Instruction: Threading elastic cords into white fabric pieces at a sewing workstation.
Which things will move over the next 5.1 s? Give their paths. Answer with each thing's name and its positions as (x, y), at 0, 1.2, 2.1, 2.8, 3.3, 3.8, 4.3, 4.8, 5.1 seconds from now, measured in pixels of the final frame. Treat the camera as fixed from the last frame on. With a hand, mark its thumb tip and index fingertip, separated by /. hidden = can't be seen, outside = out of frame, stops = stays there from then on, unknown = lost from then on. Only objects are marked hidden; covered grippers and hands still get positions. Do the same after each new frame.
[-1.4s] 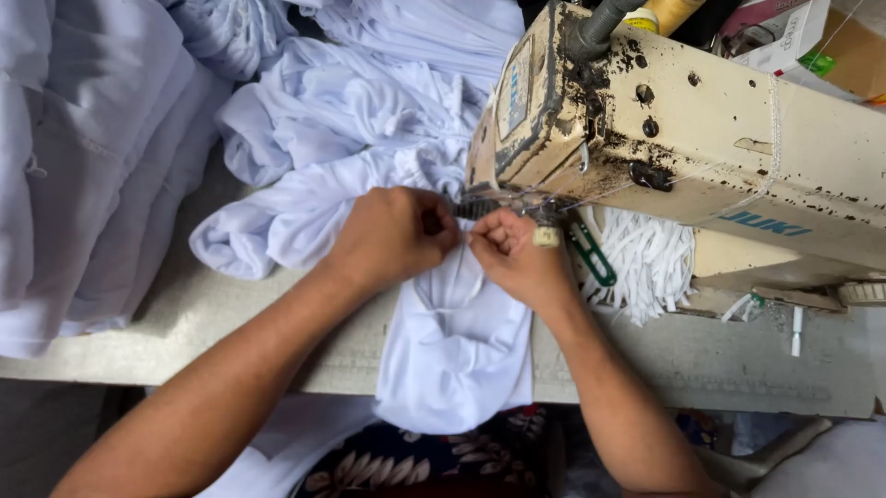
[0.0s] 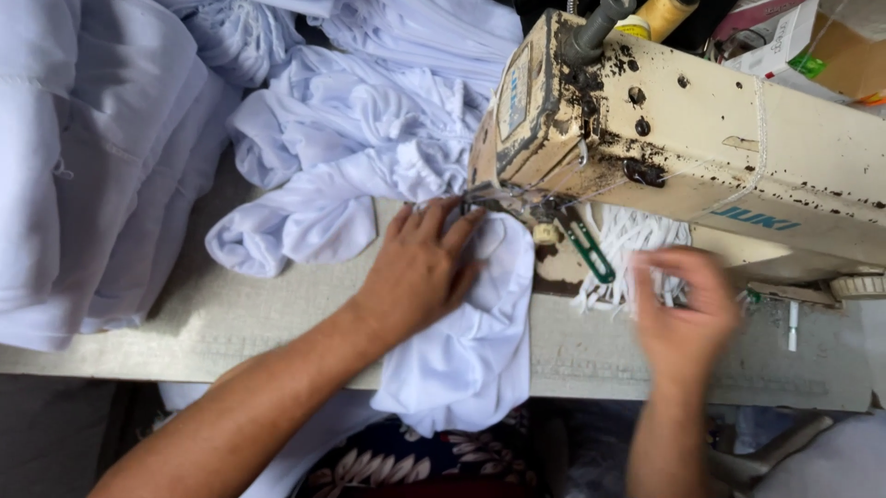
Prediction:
white fabric piece: (460, 339) (397, 324) (399, 338) (374, 292) (352, 302) (334, 289) (326, 247) (339, 252) (346, 254)
green thread snips: (586, 246) (590, 228) (579, 234) (590, 233) stops
white elastic cord: (490, 242) (447, 236) hidden (460, 253) (452, 277) (436, 250) (441, 309) (444, 272) (446, 246)
left hand: (481, 261)/(480, 207) (452, 249)/(466, 233) (423, 304)/(453, 251) (383, 283)/(435, 251) (459, 432)/(474, 402) (473, 371)/(399, 371) (444, 284)/(464, 275) (401, 260)/(409, 236) (475, 386)/(473, 361)
right hand: (636, 259)/(649, 258) (602, 220)/(603, 217) (554, 252)/(587, 207) (433, 378)/(444, 370) (482, 358)/(483, 325) (459, 381)/(458, 370) (464, 335)/(451, 333) (466, 274)/(452, 248) (451, 359)/(445, 335)

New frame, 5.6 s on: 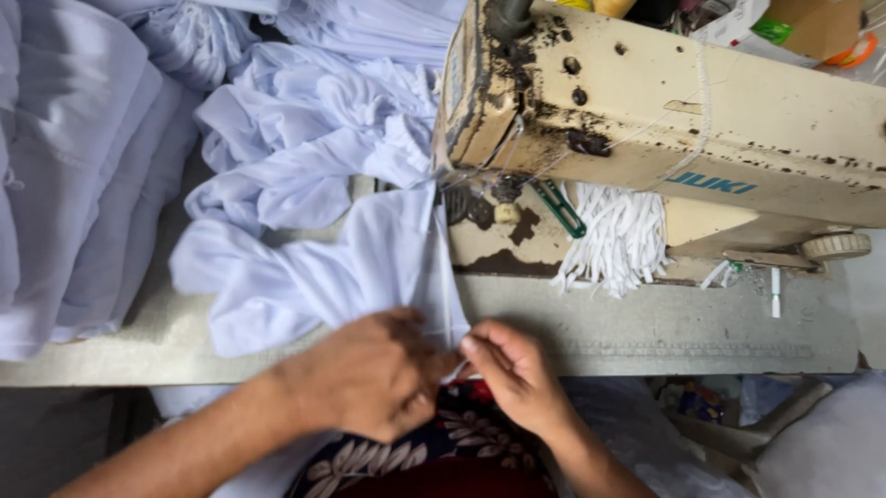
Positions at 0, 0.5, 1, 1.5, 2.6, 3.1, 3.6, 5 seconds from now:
white fabric piece: (325, 270) (312, 251) (304, 228) (316, 225) (320, 251) (292, 217) (329, 263) (338, 255)
white elastic cord: (425, 256) (405, 228) (406, 229) (408, 230) hidden hidden (425, 258) hidden
left hand: (435, 400)/(441, 381) (433, 307)/(416, 296) (413, 250)/(426, 235) (402, 339)/(404, 314) (411, 285)/(438, 261) (398, 227)/(397, 223) (443, 363)/(393, 379) (416, 310)/(448, 283)
right hand: (466, 346)/(464, 356) (432, 361)/(428, 356) (437, 279)/(426, 277) (427, 314)/(423, 295) (430, 358)/(419, 354) (437, 260)/(428, 257) (427, 374)/(439, 375) (432, 378)/(420, 372)

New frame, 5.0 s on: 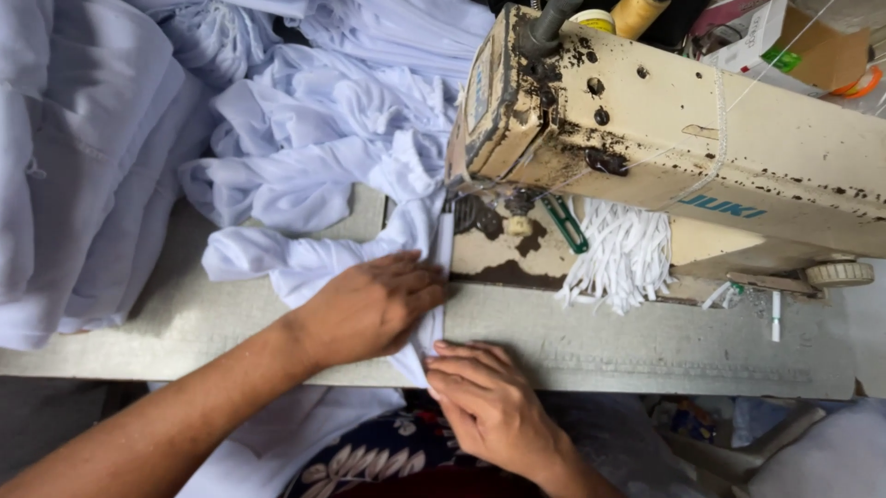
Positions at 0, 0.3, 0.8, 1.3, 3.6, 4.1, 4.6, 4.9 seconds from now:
white fabric piece: (346, 256) (334, 236) (313, 172) (334, 186) stops
white fabric piece: hidden hidden hidden (215, 415) (231, 462) (245, 437) (247, 447) (269, 437)
cigarette: (775, 315) (775, 315) (775, 315) (775, 315) hidden hidden (808, 483) (824, 338)
left hand: (421, 314)/(454, 289) (429, 282)/(453, 260) (427, 202)/(428, 181) (342, 422)/(356, 412) (354, 404)/(345, 396) (364, 373)/(343, 373) (357, 383)/(346, 378) (320, 384)/(322, 389)
right hand: (436, 383)/(424, 376) (444, 338)/(429, 329) (414, 300)/(401, 237) (764, 331)/(816, 332) unknown

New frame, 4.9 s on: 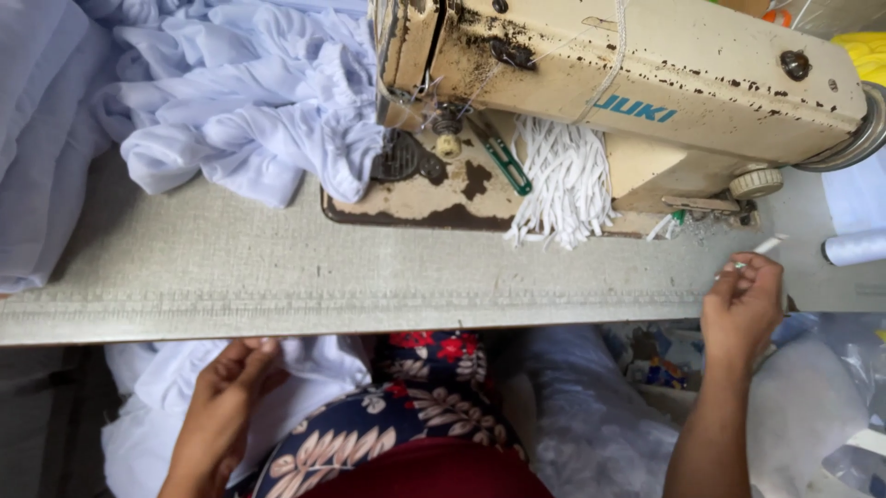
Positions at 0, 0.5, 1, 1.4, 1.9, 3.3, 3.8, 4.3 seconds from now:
white fabric piece: (221, 401) (209, 408) (227, 417) (239, 437) (207, 447) (414, 273) (401, 264) (390, 274)
cigarette: (755, 255) (712, 223) (711, 237) stops
left hand: (274, 346)/(276, 351) (258, 377)/(257, 372) outside outside/(292, 481) outside/(364, 394) (375, 175)/(380, 168) (370, 120)/(372, 112) (375, 241)/(389, 212)
right hand: (734, 268)/(741, 258) (678, 252)/(697, 250) (246, 487)/(194, 445) (383, 433)/(356, 399) (341, 452)/(317, 452) (425, 177)/(448, 180) (529, 143)/(550, 159) (569, 158)/(570, 153)

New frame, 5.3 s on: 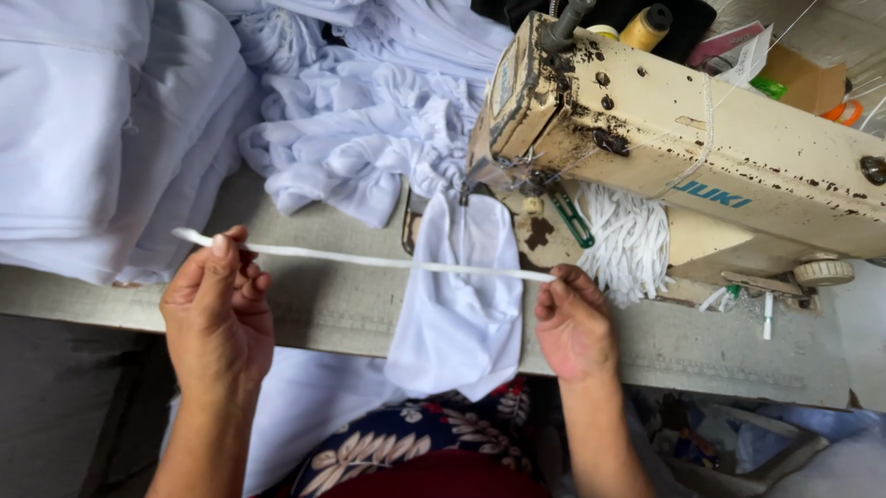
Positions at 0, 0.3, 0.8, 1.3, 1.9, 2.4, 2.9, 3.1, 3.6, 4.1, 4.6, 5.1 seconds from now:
white fabric piece: (457, 304) (457, 304) (457, 304) (457, 304) (456, 306) (458, 302) (452, 298) (450, 297) (456, 303) (409, 301) (395, 292) (395, 292)
green thread snips: (572, 217) (572, 217) (572, 217) (572, 217) (572, 217) (572, 217) (572, 217) (572, 217) (572, 217) (566, 218) (521, 221) (559, 224)
white elastic cord: (374, 260) (415, 278) (451, 312) (473, 289) (463, 266) (452, 251) (469, 242) (471, 239) (495, 226) hidden hidden hidden
left hand: (225, 243)/(236, 245) (273, 240)/(297, 258) (445, 311)/(457, 275) (467, 271)/(472, 256) (457, 221)/(453, 212) (432, 224)/(455, 216) (448, 194)/(451, 201) (454, 202)/(455, 203) (498, 245)/(483, 190) (460, 230)/(477, 204) (455, 222)/(475, 214) (426, 271)/(453, 236)
right hand: (557, 289)/(556, 275) (576, 279)/(568, 270) (449, 317)/(455, 299) (473, 267)/(468, 259) (473, 235)/(477, 225) (491, 225)/(472, 225) (491, 207)/(467, 200) (511, 222)/(501, 203) (724, 290)/(720, 276) (552, 216)/(568, 203) (504, 226)/(529, 220) (523, 249)/(543, 209)

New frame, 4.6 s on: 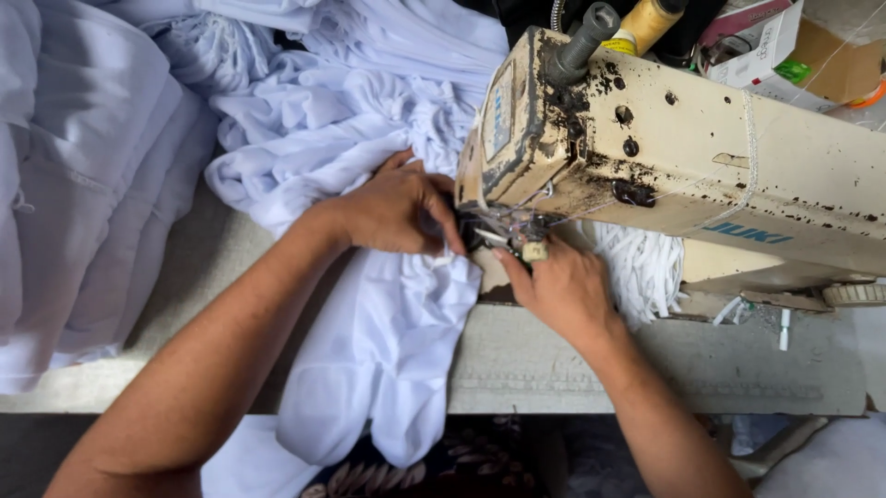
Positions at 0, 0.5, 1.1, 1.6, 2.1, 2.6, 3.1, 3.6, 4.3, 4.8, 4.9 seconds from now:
white fabric piece: (381, 346) (376, 375) (370, 329) (330, 325) (325, 346) (324, 323) (327, 320) (328, 317) (323, 326) (319, 297) (319, 295)
green thread snips: (519, 245) (562, 254) (581, 259) stops
white elastic cord: hidden hidden (446, 261) (438, 271) (432, 281) (430, 336) hidden hidden (419, 257) (430, 310) (435, 282)
left hand: (445, 258)/(467, 247) (413, 330)/(443, 286) (319, 343)/(368, 280) (457, 362)/(456, 361) (441, 431)/(455, 403) (428, 307)/(455, 287) (388, 266)/(394, 249) (464, 298)/(445, 273) (447, 366)/(405, 364) (429, 281)/(451, 263) (426, 257)/(441, 239)
right hand: (501, 252)/(528, 242) (523, 282)/(544, 237) (422, 403)/(443, 400) (478, 381)/(475, 397) (465, 398)/(452, 382) (449, 367)/(440, 361) (454, 271)/(440, 260) (435, 412)/(438, 397) (455, 400)/(450, 391) (457, 319)/(443, 317) (456, 282)/(445, 277)

